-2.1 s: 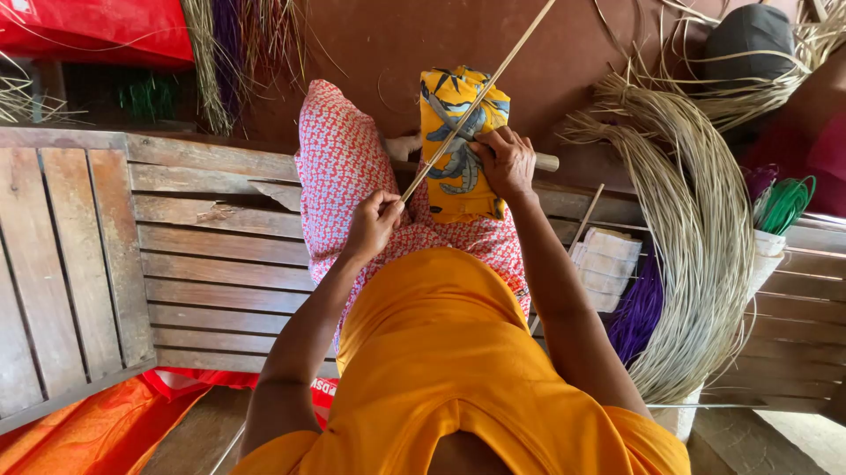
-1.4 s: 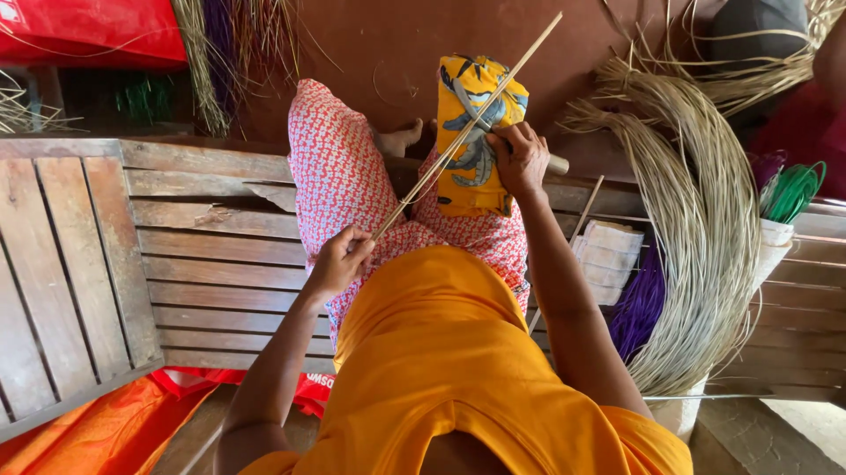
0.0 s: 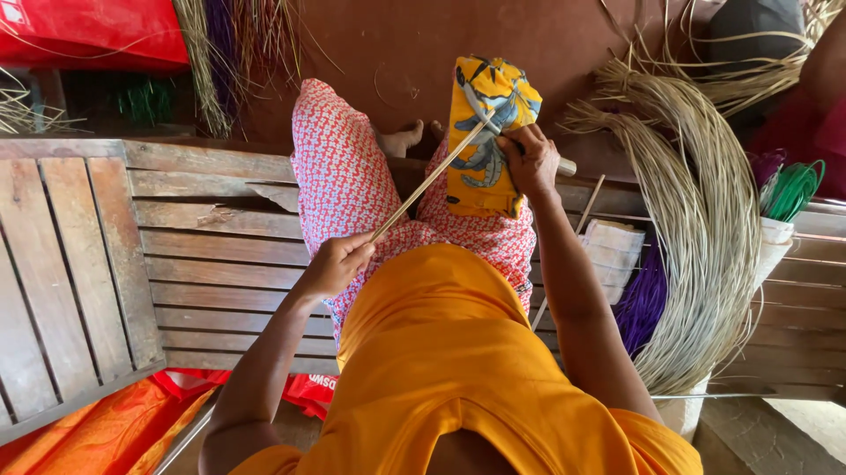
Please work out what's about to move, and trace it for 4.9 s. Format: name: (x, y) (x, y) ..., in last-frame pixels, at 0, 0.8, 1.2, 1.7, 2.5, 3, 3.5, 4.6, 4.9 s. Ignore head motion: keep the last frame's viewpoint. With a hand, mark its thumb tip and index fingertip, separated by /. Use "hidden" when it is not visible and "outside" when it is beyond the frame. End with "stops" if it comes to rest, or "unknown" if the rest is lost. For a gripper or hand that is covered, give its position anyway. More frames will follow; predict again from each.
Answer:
curved knife with wooden handle: (509, 140) (572, 118) (499, 125) (492, 131) (503, 127) (507, 123) (504, 125) (486, 130) (486, 132)
long thin bamboo strip: (374, 239) (255, 175) (418, 159) (421, 151) (407, 195) (365, 246) (326, 294) (403, 196) (402, 199)
left hand: (371, 247)/(381, 234) (342, 3)/outside (456, 123)/(456, 128) (444, 137)/(443, 141) (434, 166)/(431, 167) (381, 234)/(380, 233) (339, 284)/(341, 285) (448, 141)/(450, 133) (434, 156)/(438, 145)
right hand: (496, 136)/(505, 134) (578, 119)/(569, 120) (482, 122)/(490, 114) (476, 128)/(484, 124) (492, 122)/(499, 119) (497, 117)/(504, 117) (490, 120)/(497, 119) (474, 129)/(486, 128) (473, 131)/(485, 130)

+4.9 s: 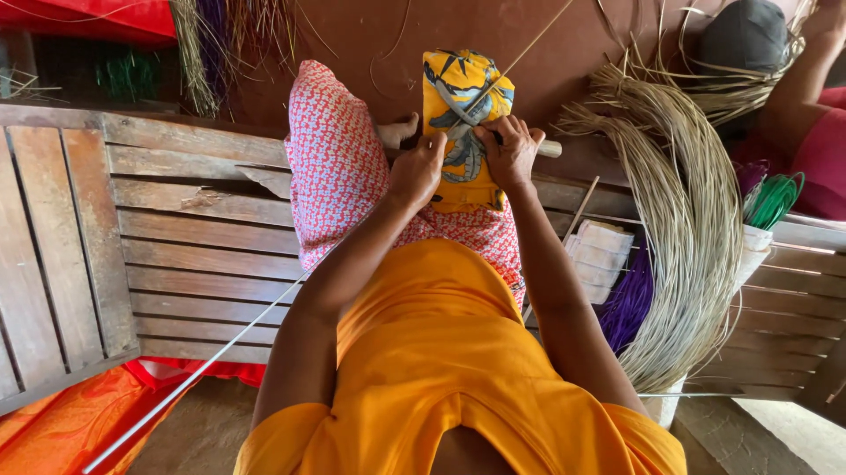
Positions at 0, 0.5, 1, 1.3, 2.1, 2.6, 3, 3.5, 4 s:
curved knife with wooden handle: (485, 129) (488, 130) (494, 130) (494, 129) (497, 132) (560, 98) (508, 120) (489, 128) (490, 129)
long thin bamboo strip: (397, 193) (359, 226) (331, 257) (313, 278) (286, 304) (297, 226) (407, 168) (407, 170) (391, 196)
left hand: (431, 151)/(436, 140) (396, 193)/(407, 179) (359, 238)/(371, 224) (340, 261)/(349, 250) (288, 303)/(292, 292) (317, 208)/(319, 205) (443, 134)/(442, 134) (448, 137)/(447, 136) (420, 167)/(423, 164)
right hand: (472, 128)/(484, 128) (478, 124)/(489, 124) (482, 126)/(492, 125) (482, 126)/(493, 125) (487, 127)/(496, 127) (541, 75)/(547, 91) (489, 111)/(505, 110) (475, 123)/(490, 124) (476, 125)/(488, 125)

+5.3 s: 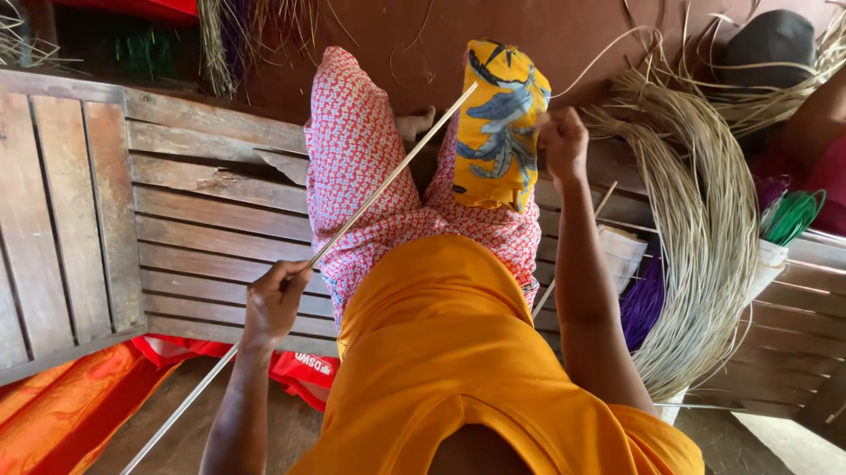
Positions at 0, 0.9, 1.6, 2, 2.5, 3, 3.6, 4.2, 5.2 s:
curved knife with wooden handle: (545, 132) (501, 128) (512, 126) (513, 125) (520, 123) (546, 124) (539, 89) (606, 177) (592, 12)
long thin bamboo strip: (301, 272) (404, 190) (377, 216) (341, 258) (331, 270) (299, 207) (318, 178) outside outside
left hand: (305, 273)/(309, 268) (454, 136)/(458, 130) (403, 196)/(409, 185) (365, 237)/(371, 236) (346, 259)/(348, 262) (308, 184)/(309, 187) (398, 145)/(404, 143) (530, 126)/(537, 102) (535, 150)/(533, 147)
right hand: (542, 117)/(545, 120) (489, 127)/(503, 125) (499, 119)/(511, 123) (502, 116)/(514, 122) (508, 114)/(519, 121) (538, 115)/(550, 123) (482, 102)/(492, 64) (579, 187)/(584, 187) (556, 14)/(563, 22)

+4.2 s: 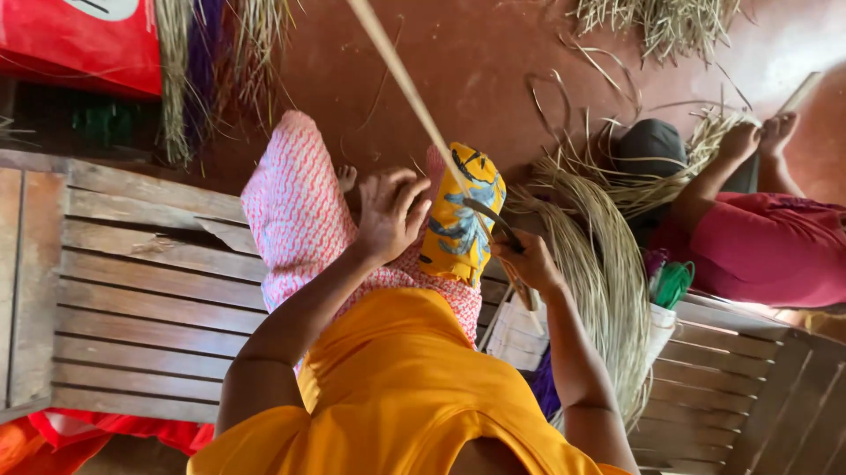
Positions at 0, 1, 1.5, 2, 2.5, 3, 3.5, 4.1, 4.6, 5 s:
curved knife with wooden handle: (509, 237) (474, 113) (478, 107) (512, 153) (493, 147) (490, 141) (480, 139) stops
long thin bamboo strip: (416, 103) (453, 93) (473, 86) (496, 90) (505, 106) (497, 97) (480, 97) (471, 106) (453, 121) (441, 131)
left hand: (429, 200)/(431, 182) (453, 217)/(451, 214) (445, 142)/(432, 116) (434, 136)/(431, 133) (468, 126)/(467, 123) (456, 123)/(456, 121) (447, 124)/(447, 122) (432, 139)/(436, 135) (394, 175)/(400, 171) (376, 193)/(374, 196)
right hand: (488, 247)/(493, 246) (447, 115)/(455, 120) (459, 97)/(465, 107) (502, 128)/(506, 129) (476, 134)/(490, 139) (469, 131)/(483, 137) (459, 126)/(475, 132) stops

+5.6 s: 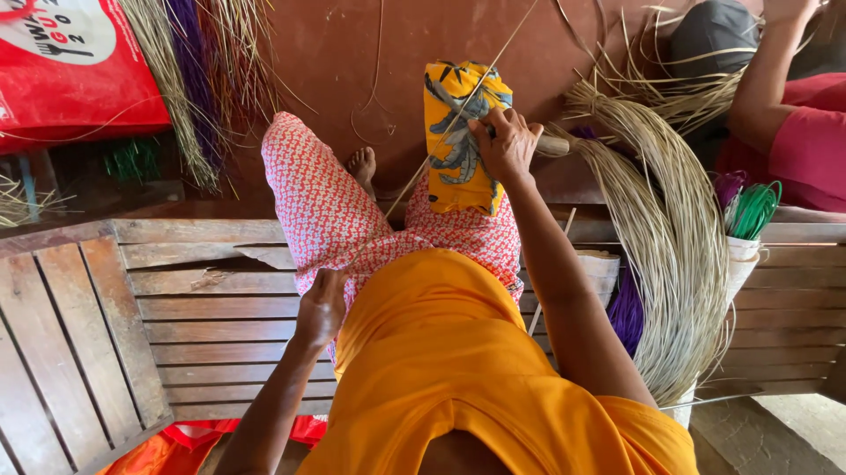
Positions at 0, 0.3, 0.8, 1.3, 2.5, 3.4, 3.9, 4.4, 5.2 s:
curved knife with wooden handle: (492, 132) (492, 129) (494, 130) (498, 128) (492, 130) (494, 125) (494, 128) (502, 124) (535, 62)
long thin bamboo strip: (426, 162) (431, 153) (432, 150) (399, 208) (403, 190) (361, 248) (399, 199) (341, 270) (307, 239)
left hand: (345, 281)/(345, 280) (419, 194)/(404, 170) (431, 164)/(434, 141) (391, 220)/(398, 194) (416, 182)/(426, 166) (355, 263)/(359, 254) (437, 149)/(445, 130) (379, 232)/(390, 205) (316, 239)/(315, 223)
right hand: (467, 123)/(487, 125) (466, 119)/(487, 121) (468, 122)/(488, 123) (476, 116)/(494, 120) (471, 120)/(493, 124) (472, 115)/(493, 119) (468, 118)/(490, 119) (482, 114)/(503, 117) (521, 55)/(516, 68)

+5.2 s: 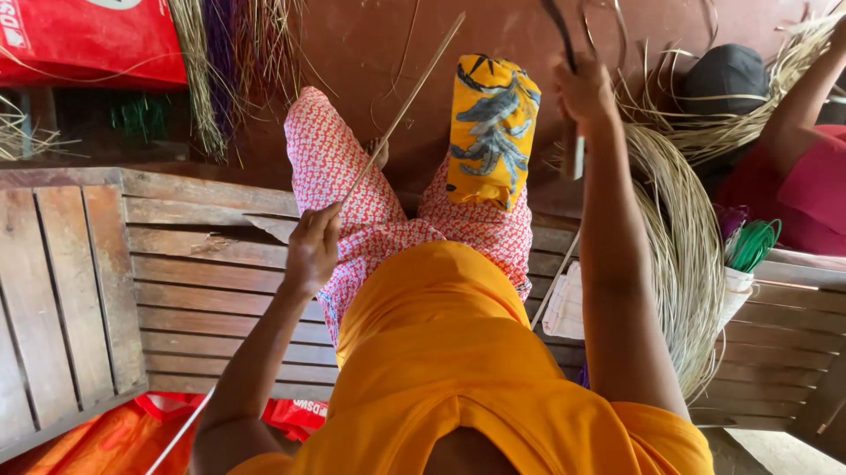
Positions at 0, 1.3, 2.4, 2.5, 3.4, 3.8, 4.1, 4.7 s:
curved knife with wooden handle: (572, 77) (479, 145) (514, 136) stops
long thin bamboo strip: (328, 219) (495, 101) (519, 82) (516, 88) (470, 133) (455, 154) (447, 162) (470, 134)
left hand: (337, 220)/(338, 204) (429, 178)/(430, 179) (473, 130)/(469, 133) (470, 135)/(465, 139) (395, 220)/(395, 220) (360, 270)/(362, 268) (415, 205)/(415, 203) (481, 128)/(486, 125)
right hand: (560, 68)/(554, 80) (454, 144)/(456, 147) (496, 127)/(511, 129) (498, 125)/(514, 128) (493, 125)/(509, 128) (492, 130)/(507, 130) (490, 129)/(504, 129) (501, 129)/(514, 133)

